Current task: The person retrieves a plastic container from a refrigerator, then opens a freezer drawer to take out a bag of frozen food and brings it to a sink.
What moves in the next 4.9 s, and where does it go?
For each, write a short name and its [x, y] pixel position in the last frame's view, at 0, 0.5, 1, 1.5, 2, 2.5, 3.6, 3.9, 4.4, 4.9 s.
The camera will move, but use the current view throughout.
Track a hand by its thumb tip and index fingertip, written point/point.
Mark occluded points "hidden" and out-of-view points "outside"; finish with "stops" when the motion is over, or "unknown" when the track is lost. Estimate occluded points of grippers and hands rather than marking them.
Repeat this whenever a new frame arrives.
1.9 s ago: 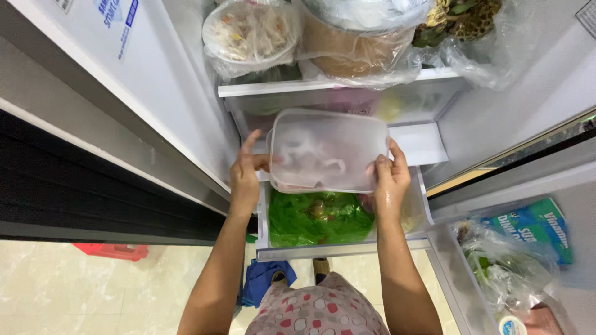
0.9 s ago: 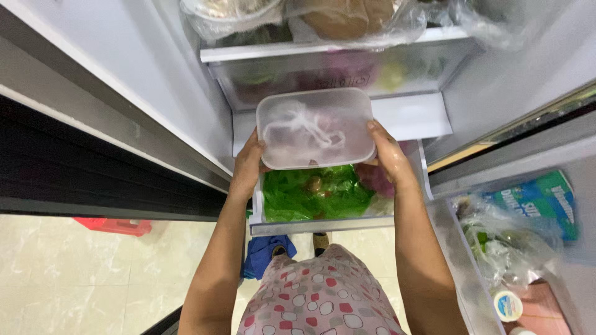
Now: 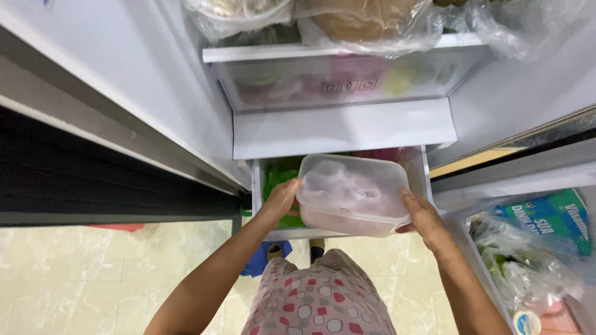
translucent lidded plastic container: [354, 194] [352, 183] [327, 173] hidden hidden hidden hidden hidden hidden hidden
clear refrigerator drawer: [337, 233] [337, 233] [337, 233] [337, 233] [337, 233] [337, 233] [342, 237] [342, 233] [346, 180] [341, 166]
left hand: [298, 180]/[306, 186] [303, 178]/[306, 172] [281, 166]/[283, 170] [286, 142]/[286, 145] [283, 140]/[282, 142] [280, 144]/[278, 145] [299, 141]/[289, 133] [315, 144]/[305, 135] [322, 205]/[327, 187] [312, 194]/[315, 178]
right hand: [406, 191]/[400, 193] [396, 180]/[399, 185] [371, 156]/[374, 153] [341, 138]/[345, 135] [355, 169]/[363, 158] [358, 256]/[346, 253] [336, 249]/[333, 242] [337, 244]/[332, 236] [335, 187]/[333, 187] [340, 171]/[334, 173]

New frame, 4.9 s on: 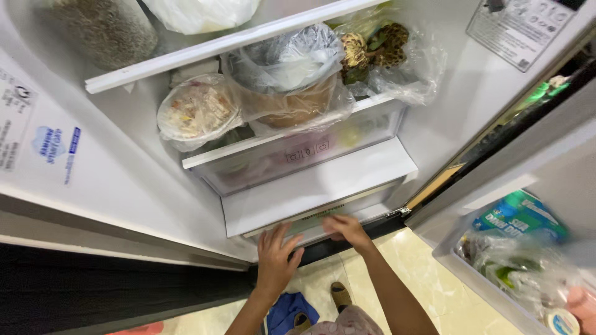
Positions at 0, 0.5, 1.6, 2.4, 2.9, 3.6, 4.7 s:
large refrigerator door with water dispenser: [531, 205] [531, 205] outside [322, 242] [317, 199] stops
small dark freezer door with white lining: hidden [344, 270] [344, 270] [344, 270] [344, 270] hidden [424, 302]
left hand: [301, 249]/[300, 234] [306, 287]/[308, 273] outside outside [240, 306]/[220, 298] [265, 280]/[258, 272] outside
right hand: [328, 221]/[325, 224] outside/[506, 334] outside outside outside outside outside

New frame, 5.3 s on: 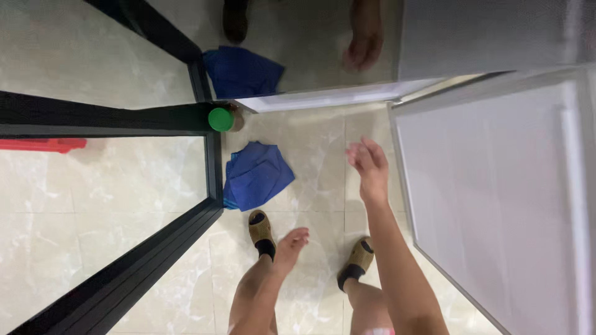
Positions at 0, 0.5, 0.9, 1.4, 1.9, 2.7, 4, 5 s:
clear freezer drawer: hidden [322, 89] [346, 121] [342, 146] stops
small knotted bag of dark food: hidden hidden [318, 123] [318, 123] [318, 123] [352, 111] [287, 115] [287, 115]
left hand: [303, 239]/[305, 231] [306, 234]/[307, 226] [317, 239]/[318, 232] [323, 243]/[324, 236] [325, 247]/[326, 241] [324, 252]/[325, 245] [321, 245]/[322, 238] [321, 244]/[323, 238]
right hand: [363, 148]/[362, 139] [347, 79]/[340, 83] [350, 122]/[346, 125] [353, 149]/[346, 154] [342, 128]/[343, 94] [383, 116]/[387, 112] [350, 121]/[347, 114] [366, 133]/[362, 124]

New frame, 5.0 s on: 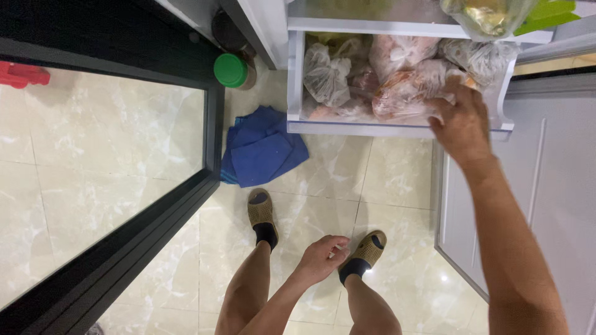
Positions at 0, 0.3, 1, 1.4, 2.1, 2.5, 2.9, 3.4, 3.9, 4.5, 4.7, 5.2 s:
plastic bag of orange frozen food: [421, 91] [415, 95] [411, 96] [404, 101] [408, 101] [437, 104] [465, 103] [391, 241] [378, 252] [367, 247] [368, 243] [375, 245]
small crumpled bag of grayish food: [480, 59] [480, 59] [480, 59] [480, 59] [480, 59] [480, 59] [480, 59] [480, 59] [480, 59] [452, 83] [452, 84] [480, 62]
left hand: [347, 251]/[347, 242] [347, 253]/[346, 244] [349, 254]/[350, 244] [351, 254]/[351, 244] [345, 251]/[347, 241] [354, 257]/[355, 247] [352, 257]/[353, 245] [345, 255]/[340, 213] [339, 264]/[346, 239] [330, 257]/[341, 235] [332, 254]/[342, 232] [339, 255]/[346, 233]
right hand: [430, 116]/[429, 102] [434, 113]/[436, 96] [432, 104]/[416, 85] [421, 100]/[405, 82] [431, 108]/[411, 91] [460, 106]/[430, 91] [513, 106]/[481, 78] [433, 249]/[433, 216] [411, 214]/[394, 195] [469, 92]/[478, 79] [477, 87]/[487, 80] [481, 86]/[469, 75]

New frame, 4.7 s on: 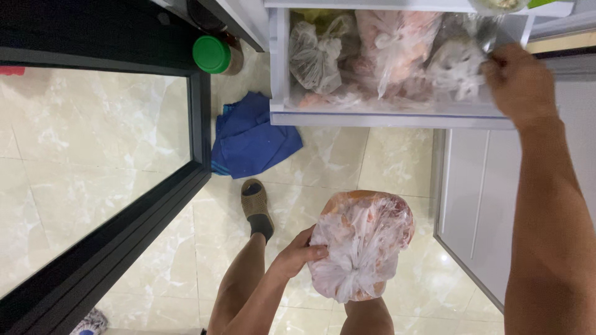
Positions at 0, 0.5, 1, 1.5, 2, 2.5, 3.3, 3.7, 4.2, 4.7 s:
plastic bag of orange frozen food: [359, 245] [365, 246] [365, 243] [365, 248] [364, 246] [363, 246] [366, 246] [365, 248] [368, 249] [370, 250]
small crumpled bag of grayish food: [458, 67] [494, 41] [483, 38] [484, 33] stops
plastic bag of pink frozen meat: [396, 47] [396, 47] [396, 47] [396, 47] [419, 51] [413, 75] [443, 76] [492, 73] [446, 71] [387, 72]
left hand: [323, 252]/[335, 228] [331, 254]/[340, 228] [334, 253]/[340, 225] [334, 257]/[337, 228] [333, 255]/[339, 229] [333, 253]/[339, 229] [340, 252]/[345, 228] [340, 254]/[344, 228] [344, 254]/[347, 230] [348, 257]/[348, 231]
right hand: [487, 68]/[499, 60] [491, 67]/[478, 54] [494, 46]/[462, 41] [379, 70]/[434, 21] [427, 70]/[449, 20] [466, 74]/[444, 63] [509, 87]/[480, 74] [560, 88]/[540, 71] [481, 83]/[500, 51] [397, 86]/[396, 53]

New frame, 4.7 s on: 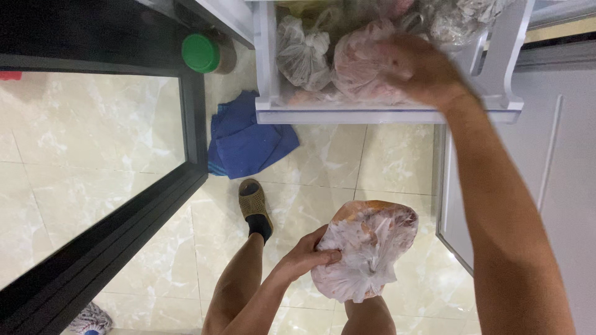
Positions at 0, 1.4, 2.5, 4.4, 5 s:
small dark freezer door with white lining: [549, 181] [549, 181] [549, 181] hidden outside
plastic bag of orange frozen food: [363, 249] [351, 252] [361, 248] [302, 266] outside
small knotted bag of dark food: [303, 53] [294, 58] [445, 67] hidden hidden
plastic bag of pink frozen meat: [372, 63] [384, 60] [384, 60] hidden hidden
left hand: [339, 256]/[341, 229] [332, 256]/[335, 231] [336, 255]/[341, 229] [256, 268]/[277, 251] outside
right hand: [387, 77]/[385, 43] [309, 59]/[309, 41] [473, 62]/[477, 58] unknown

